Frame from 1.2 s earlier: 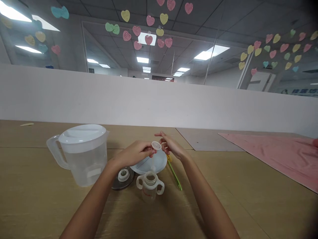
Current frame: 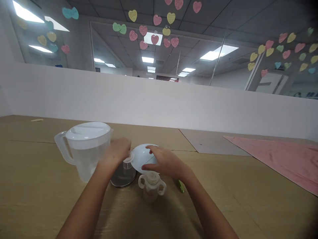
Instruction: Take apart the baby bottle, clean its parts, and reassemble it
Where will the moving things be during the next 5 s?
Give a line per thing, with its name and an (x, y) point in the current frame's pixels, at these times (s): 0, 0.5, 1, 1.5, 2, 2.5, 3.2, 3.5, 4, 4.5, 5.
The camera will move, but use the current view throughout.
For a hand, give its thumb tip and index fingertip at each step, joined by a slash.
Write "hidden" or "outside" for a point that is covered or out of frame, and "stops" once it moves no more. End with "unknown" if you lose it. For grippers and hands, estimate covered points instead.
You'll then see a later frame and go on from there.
white bottle collar with nipple: (128, 159) (161, 140) (160, 142) (155, 161) (150, 173) (149, 176) (147, 176) (149, 176) (152, 179) stops
clear bottle cap: hidden (127, 163) (127, 163) (127, 163) (127, 163) (127, 163) (127, 163) (127, 163) (125, 158) (150, 159) (151, 170)
left hand: (128, 155)/(130, 155) (152, 137)/(154, 136) (154, 144)/(161, 145) (156, 194)/(153, 165) (156, 187)/(150, 165) (154, 184)/(150, 166) (155, 186)/(149, 168) (154, 193)/(149, 167) (127, 158)/(126, 151) (147, 174)/(135, 152) (156, 188)/(149, 158)
right hand: (142, 169)/(144, 150) (151, 143)/(163, 119) (156, 144)/(157, 139) (149, 162)/(150, 165) (150, 172)/(146, 170) (144, 162)/(153, 169) (148, 179)/(152, 174) (142, 179)/(152, 172) (144, 163)/(155, 160) (150, 171)/(146, 154) (155, 181)/(150, 168)

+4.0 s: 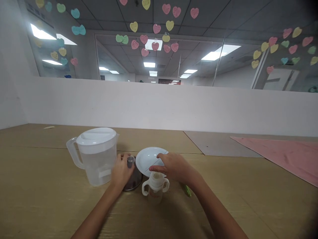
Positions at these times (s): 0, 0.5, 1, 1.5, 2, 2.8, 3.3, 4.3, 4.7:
white bottle collar with nipple: (157, 178) (157, 178) (157, 178) (157, 178) (157, 178) (157, 178) (157, 168) (158, 151) (156, 158)
clear bottle cap: (130, 161) (155, 162) (157, 173) (156, 174) (158, 171) (158, 164) hidden hidden hidden
left hand: (132, 162)/(131, 155) (152, 177)/(140, 156) (162, 193)/(154, 162) (161, 192)/(157, 173) (162, 188)/(157, 172) (164, 187)/(158, 172) (161, 190)/(157, 171) (149, 170)/(150, 161) (149, 169)/(153, 166)
right hand: (149, 167)/(160, 163) (155, 174)/(151, 158) (160, 185)/(155, 171) (158, 187)/(154, 170) (160, 185)/(154, 170) (155, 161)/(157, 168) unknown

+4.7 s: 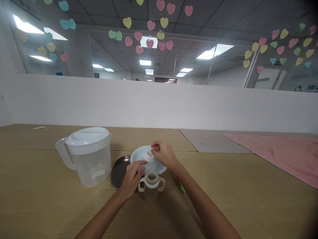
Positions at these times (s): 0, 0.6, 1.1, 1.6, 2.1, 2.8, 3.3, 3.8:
translucent lidded pitcher: (90, 156) (90, 156) (90, 156) (90, 156) (90, 156) (90, 156) (90, 156) (108, 152)
bottle straw with clear disc and weight: (148, 164) (157, 159) (154, 163) (149, 165) (150, 165) (151, 166) (155, 164) (155, 164)
white bottle collar with nipple: (150, 156) (162, 147) (157, 153) (151, 157) (136, 168) (140, 166) (148, 167) (148, 167)
left hand: (144, 168)/(148, 164) (146, 170)/(153, 170) (145, 169)/(151, 169) (142, 167)/(141, 158) (139, 171)/(137, 159) (142, 167)/(140, 159) unknown
right hand: (154, 150)/(151, 148) (168, 143)/(165, 140) (160, 147)/(158, 147) (155, 152)/(154, 151) (137, 158)/(142, 165) (152, 166)/(156, 163) (155, 152)/(157, 154) (161, 144)/(162, 147)

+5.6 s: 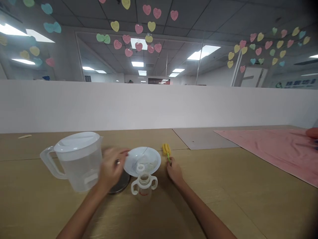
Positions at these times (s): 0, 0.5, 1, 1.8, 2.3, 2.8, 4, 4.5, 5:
yellow sponge brush with green handle: (168, 155) (166, 149) (161, 148) (160, 149) (160, 149) (160, 149) (152, 169) (153, 159) (154, 156)
bottle straw with clear disc and weight: (149, 165) (151, 165) (150, 139) (146, 157) (145, 169) (145, 176) (143, 178) stops
white bottle collar with nipple: (141, 168) (141, 168) (141, 168) (141, 168) (141, 168) hidden (139, 162) (146, 144) (143, 146)
left hand: (123, 154)/(127, 152) (150, 159)/(150, 162) (149, 141)/(150, 141) (152, 157)/(153, 159) (151, 164)/(152, 166) (143, 170)/(149, 170) (137, 163)/(138, 159) (147, 147)/(148, 141) (147, 149)/(147, 143)
right hand: (169, 162)/(168, 160) (168, 159)/(166, 157) (164, 159)/(160, 153) (168, 159)/(165, 152) (169, 159)/(166, 153) (169, 159)/(166, 153) (152, 184)/(152, 182) (156, 167)/(156, 172) (160, 163)/(161, 167)

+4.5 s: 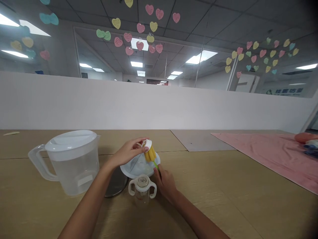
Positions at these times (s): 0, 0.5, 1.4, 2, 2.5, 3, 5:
yellow sponge brush with green handle: (154, 161) (155, 157) (139, 160) (140, 121) (137, 128) (134, 134) (164, 149)
bottle straw with clear disc and weight: (142, 181) (142, 181) (142, 180) (128, 153) (118, 165) (107, 178) (107, 178)
white bottle collar with nipple: (147, 145) (144, 146) (122, 149) (90, 141) (82, 137) (107, 139) hidden
left hand: (148, 147)/(148, 141) (148, 149)/(147, 143) (128, 152)/(127, 151) (92, 141)/(93, 133) (83, 139)/(85, 128) (110, 139)/(111, 132) unknown
right hand: (156, 169)/(156, 174) (160, 164)/(161, 169) (140, 182)/(145, 174) (133, 143)/(137, 146) unknown

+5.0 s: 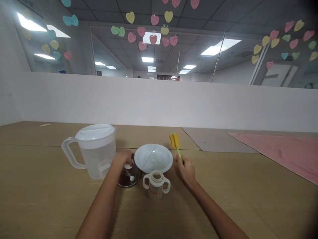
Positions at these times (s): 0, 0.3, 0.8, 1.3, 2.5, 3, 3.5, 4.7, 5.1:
yellow sponge brush with green handle: (177, 147) (177, 148) (176, 148) (176, 149) (169, 157) (173, 150) (172, 151) (168, 158) (172, 151)
white bottle collar with nipple: hidden (132, 153) (152, 165) hidden (153, 166) (153, 166) (153, 166) (157, 147) (129, 159)
clear bottle cap: (154, 161) (154, 161) (154, 161) (157, 162) (162, 148) (130, 154) (130, 158) (132, 168) hidden
right hand: (178, 156)/(177, 163) (179, 156)/(177, 163) (177, 156)/(177, 164) (177, 157)/(177, 165) (171, 163)/(173, 167) (176, 158)/(178, 165) (175, 159)/(178, 165) (174, 162)/(176, 164) (176, 159)/(179, 164)

